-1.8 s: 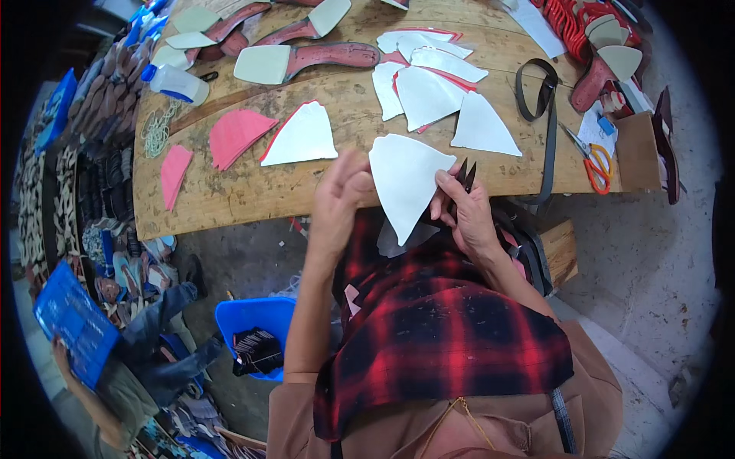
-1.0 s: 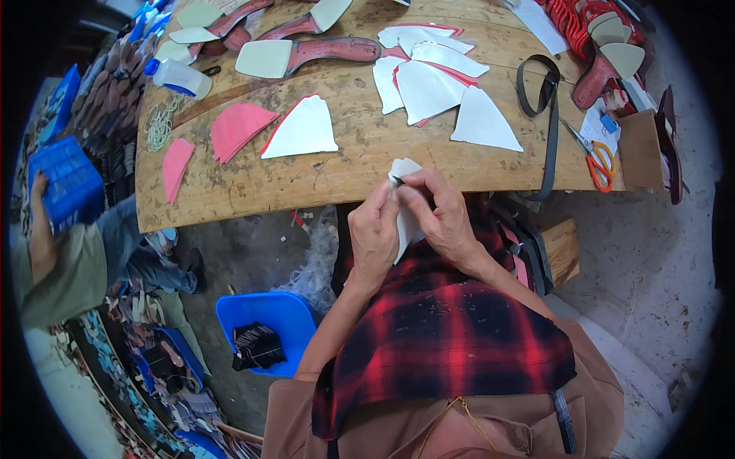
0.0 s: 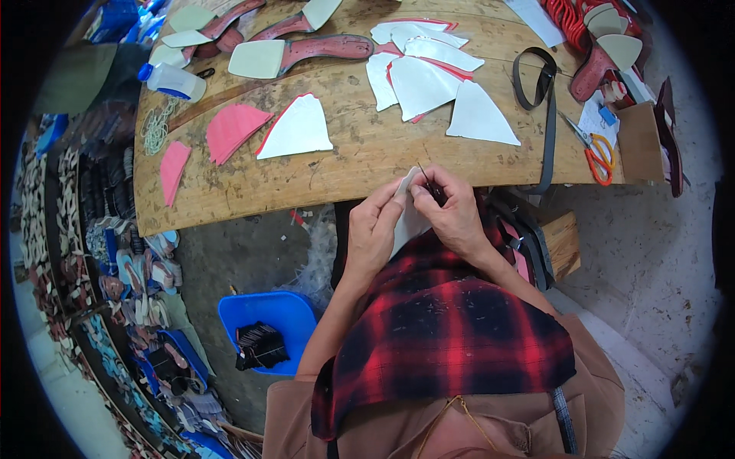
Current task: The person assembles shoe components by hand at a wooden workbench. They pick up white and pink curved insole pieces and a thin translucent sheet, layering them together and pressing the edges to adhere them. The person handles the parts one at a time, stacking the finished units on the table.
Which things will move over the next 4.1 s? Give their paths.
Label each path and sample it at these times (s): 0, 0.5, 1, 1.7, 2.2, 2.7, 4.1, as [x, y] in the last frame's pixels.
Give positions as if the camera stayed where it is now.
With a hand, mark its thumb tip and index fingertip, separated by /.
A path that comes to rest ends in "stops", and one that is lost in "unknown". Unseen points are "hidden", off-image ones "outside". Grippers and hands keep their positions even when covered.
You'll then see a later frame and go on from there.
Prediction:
small black thread snips: [433, 189] [424, 187] [431, 189] [413, 185] [412, 178] [420, 188] [432, 209]
white and red curved shoe piece: [408, 209] [409, 204] [407, 208] [403, 190] [403, 194] [405, 195] [402, 175]
left hand: [399, 198]/[405, 182] [399, 199]/[397, 174] [401, 197]/[404, 181] [391, 191]/[391, 172] [393, 193]/[392, 176] [397, 196]/[393, 171] [366, 167]/[372, 165]
right hand: [416, 192]/[416, 188] [412, 187]/[408, 182] [416, 193]/[417, 189] [407, 193]/[412, 176] [416, 186]/[410, 175] [410, 197]/[410, 179] [406, 206]/[413, 213]

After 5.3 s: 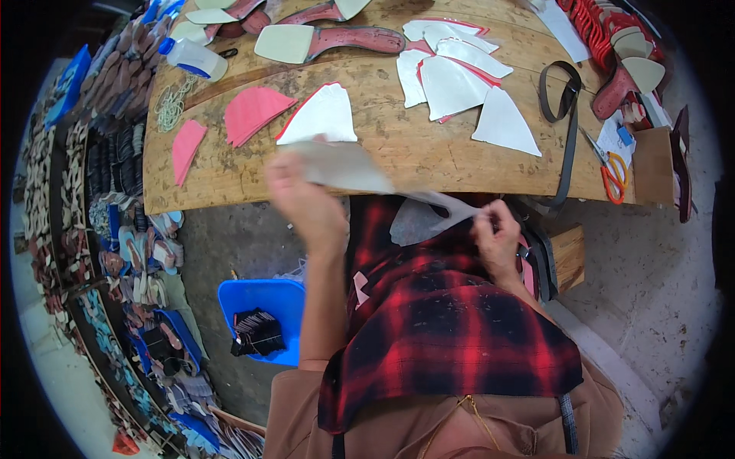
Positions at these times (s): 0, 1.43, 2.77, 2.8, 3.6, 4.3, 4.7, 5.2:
small black thread snips: hidden [411, 167] [445, 180] [446, 181] [437, 216] [433, 191] [471, 150] [450, 164]
white and red curved shoe piece: [339, 168] [415, 148] [415, 148] [415, 148] [415, 148] [415, 148] hidden hidden
white and red curved shoe piece: [320, 116] [379, 183] [417, 214] [416, 214] [324, 198] [368, 193] [418, 145] [418, 145]
white and red curved shoe piece: hidden [319, 119] [319, 119] [319, 119] [319, 119] [319, 119] [319, 119] [348, 111]
thin translucent film: [442, 207] [521, 265] [521, 265] [521, 265] [521, 265] hidden hidden hidden
thin translucent film: hidden hidden hidden hidden [388, 211] [301, 222] hidden hidden
left hand: [290, 151]/[294, 150] [357, 167]/[356, 150] [400, 197]/[401, 175] [401, 197]/[402, 175] [281, 172]/[289, 168] [286, 210]/[281, 213] [314, 167]/[297, 151] [333, 138]/[330, 120]
right hand: [478, 213]/[480, 220] [419, 182]/[412, 160] [423, 182]/[427, 188] [423, 183]/[428, 188] [420, 218]/[426, 226] [407, 190]/[406, 181] [458, 147]/[465, 131] [430, 162]/[418, 158]

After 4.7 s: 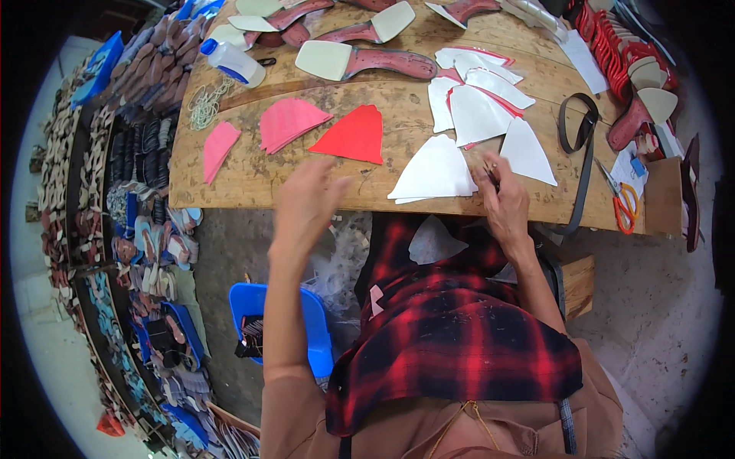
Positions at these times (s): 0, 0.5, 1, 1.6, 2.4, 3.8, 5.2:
small black thread snips: [491, 176] [471, 188] [491, 197] [444, 196] hidden [476, 200] [500, 222]
white and red curved shoe piece: [353, 135] [381, 131] [438, 194] [442, 216] [443, 218] [446, 233] [470, 206]
left hand: [344, 180]/[328, 164] [365, 154]/[363, 137] [419, 188]/[420, 172] [428, 201]/[424, 179] [433, 207]/[429, 185] [437, 202]/[444, 195] [467, 254]/[415, 206]
right hand: [480, 172]/[487, 158] [454, 185]/[442, 180] [480, 190]/[475, 179] [443, 206]/[446, 192] [456, 206]/[447, 198] [455, 201]/[455, 210] [483, 215]/[484, 208]

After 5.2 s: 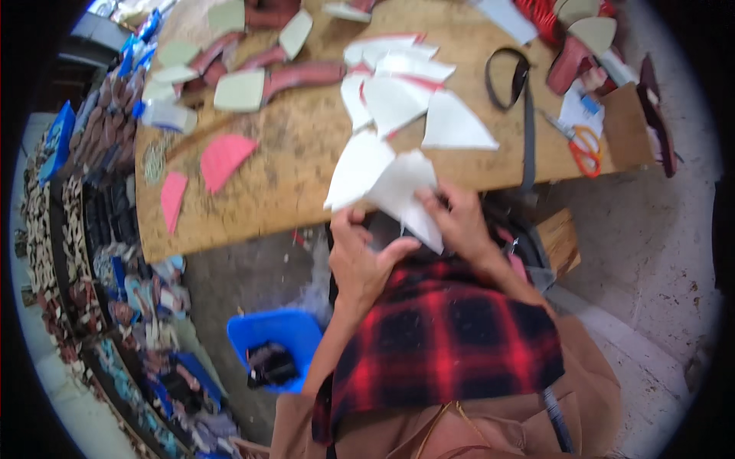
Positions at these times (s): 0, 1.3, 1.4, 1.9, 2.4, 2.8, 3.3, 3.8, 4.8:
small black thread snips: [442, 201] [469, 119] [470, 137] [469, 145] [479, 158] [406, 143] [401, 170] [406, 194] [405, 209]
white and red curved shoe piece: [410, 193] [435, 119] [436, 127] [435, 136] [438, 131] [452, 133] stops
white and red curved shoe piece: [394, 103] [394, 103] [394, 103] [399, 102] [396, 97] [398, 163] [399, 180] [387, 194] [394, 191]
left hand: [413, 242]/[350, 208] [331, 280]/[311, 289] [351, 243]/[327, 259] [393, 110]/[359, 86] [375, 90]/[359, 82] [390, 151]/[394, 135] [390, 182]/[382, 162] [372, 198]/[365, 172] [365, 184]/[375, 178]
right hand: [420, 199]/[423, 191] [458, 133]/[467, 108] [460, 149]/[466, 126] [460, 152]/[467, 131] [467, 150]/[465, 140] [405, 156]/[404, 139] [404, 176]/[403, 177] [384, 196]/[385, 181] [387, 210]/[392, 197]

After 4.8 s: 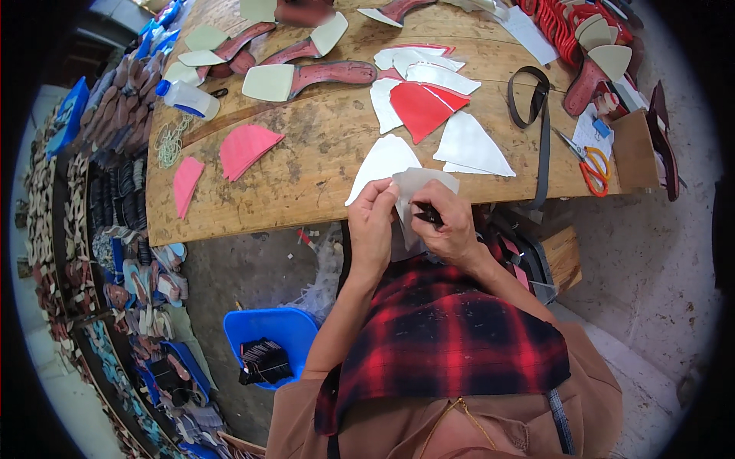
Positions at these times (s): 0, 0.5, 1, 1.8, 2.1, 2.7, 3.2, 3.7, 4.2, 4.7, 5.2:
small black thread snips: [428, 213] [436, 210] [451, 174] [470, 122] [437, 113] [429, 139] [407, 154] [384, 171] [385, 197] [390, 198] [407, 204]
white and red curved shoe piece: [418, 195] [392, 194] [307, 201] [474, 153] stops
white and red curved shoe piece: [425, 108] [425, 108] [425, 108] [425, 108] [411, 94] [378, 139] [362, 181] [370, 197] [384, 197] [379, 205] [383, 207]
white and red curved shoe piece: hidden hidden hidden hidden hidden [313, 154] [283, 167] stops
thin translucent film: [407, 235] [399, 236] [418, 249] stops
left hand: [390, 186]/[400, 181] [356, 178]/[363, 172] [275, 190]/[280, 188] [277, 293]/[272, 293] [338, 271]/[332, 270] [300, 149]/[303, 139] [337, 175]/[336, 161] [365, 187]/[368, 167] [371, 204]/[363, 182] [372, 210]/[368, 190] [376, 210]/[368, 185]
right hand: [411, 212]/[417, 200] [418, 201]/[427, 209] [449, 240]/[453, 218] [468, 127]/[468, 100] [447, 113]/[431, 98] [400, 139]/[400, 142] [411, 160]/[405, 156] [390, 181]/[384, 167] [385, 208]/[386, 193] [394, 193]/[385, 193] [386, 204]/[383, 193]

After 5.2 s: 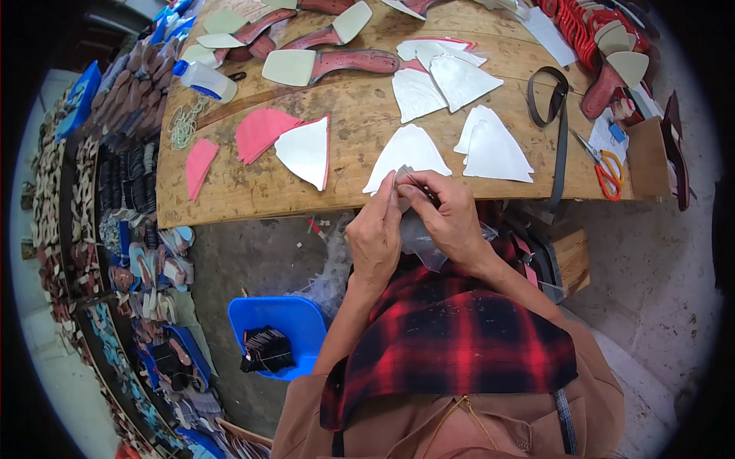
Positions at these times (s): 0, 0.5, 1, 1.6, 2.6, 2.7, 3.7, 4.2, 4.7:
small black thread snips: [427, 194] [431, 189] [430, 199] [434, 210] hidden hidden hidden hidden [456, 170]
white and red curved shoe piece: [403, 195] [405, 216] [405, 211] [410, 220] [375, 158] [412, 164] [402, 157] stops
white and red curved shoe piece: [305, 150] [305, 150] [305, 150] [305, 150] [305, 150] [305, 150] [302, 150] [302, 153] [417, 196]
thin translucent film: hidden hidden hidden hidden [464, 236] [459, 238] [432, 237] [441, 239] [441, 239]
left hand: [395, 198]/[389, 173] [402, 204]/[404, 182] [394, 194]/[397, 187] [395, 199]/[403, 195] [337, 133]/[338, 131] [376, 133]/[374, 129] [305, 146]/[271, 143] [290, 125]/[280, 118] [403, 191]/[406, 175]
right hand: [407, 192]/[404, 181] [413, 196]/[412, 192] [411, 199]/[409, 194] [416, 213]/[418, 200] [482, 254]/[487, 254] [485, 251]/[491, 247] [436, 239]/[431, 221] [448, 197]/[426, 181] [433, 166]/[435, 157]

